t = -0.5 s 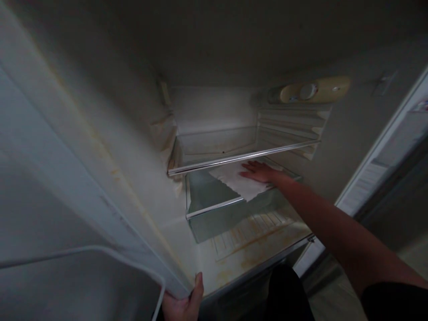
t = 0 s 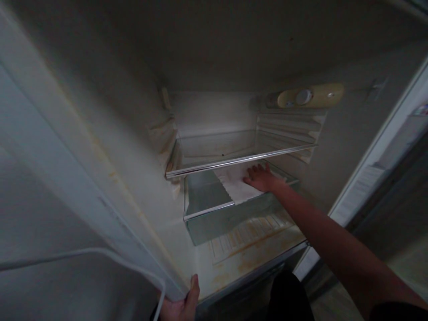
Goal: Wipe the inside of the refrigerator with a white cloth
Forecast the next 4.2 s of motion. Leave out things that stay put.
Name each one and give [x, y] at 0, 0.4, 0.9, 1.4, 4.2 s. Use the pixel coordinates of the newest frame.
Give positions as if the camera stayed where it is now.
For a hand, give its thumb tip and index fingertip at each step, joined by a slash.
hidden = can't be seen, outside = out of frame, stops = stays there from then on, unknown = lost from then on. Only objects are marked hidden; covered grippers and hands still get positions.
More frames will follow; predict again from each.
white cloth: [242, 184] [203, 207] [262, 183] [203, 207] [213, 243]
right hand: [242, 179]/[246, 172] [181, 223]/[186, 205] [273, 182]/[274, 175] [195, 251]/[192, 227] [194, 286]/[198, 261]

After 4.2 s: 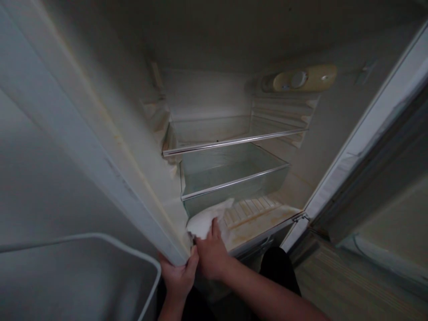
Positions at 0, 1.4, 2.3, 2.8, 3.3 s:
white cloth: [209, 220] [193, 219] [208, 247] [321, 168] [314, 146]
right hand: [193, 256]/[195, 236] [194, 254]/[169, 230] [214, 242]/[201, 246] [306, 181]/[296, 169] [299, 160]/[305, 156]

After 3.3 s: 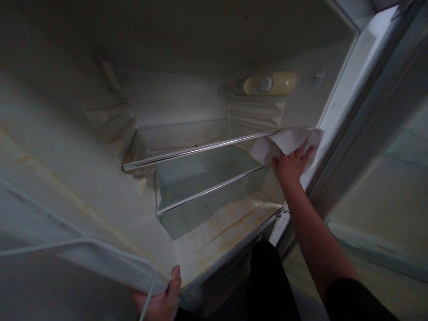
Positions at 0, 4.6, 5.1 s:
white cloth: [286, 145] [248, 206] [208, 236]
left hand: [178, 266]/[165, 266] [167, 283]/[153, 272] unknown
right hand: [276, 159]/[280, 154] [242, 209]/[229, 197] [194, 242]/[186, 224]

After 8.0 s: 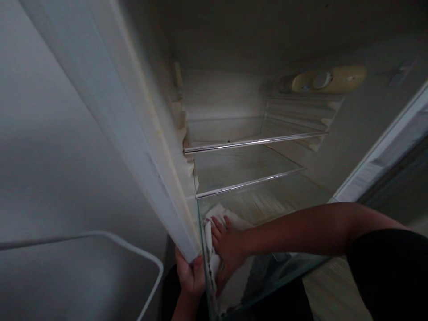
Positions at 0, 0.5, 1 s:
white cloth: [226, 254] [258, 237] [292, 217]
right hand: [218, 293]/[202, 237] [276, 258]/[238, 229] [310, 234]/[273, 202]

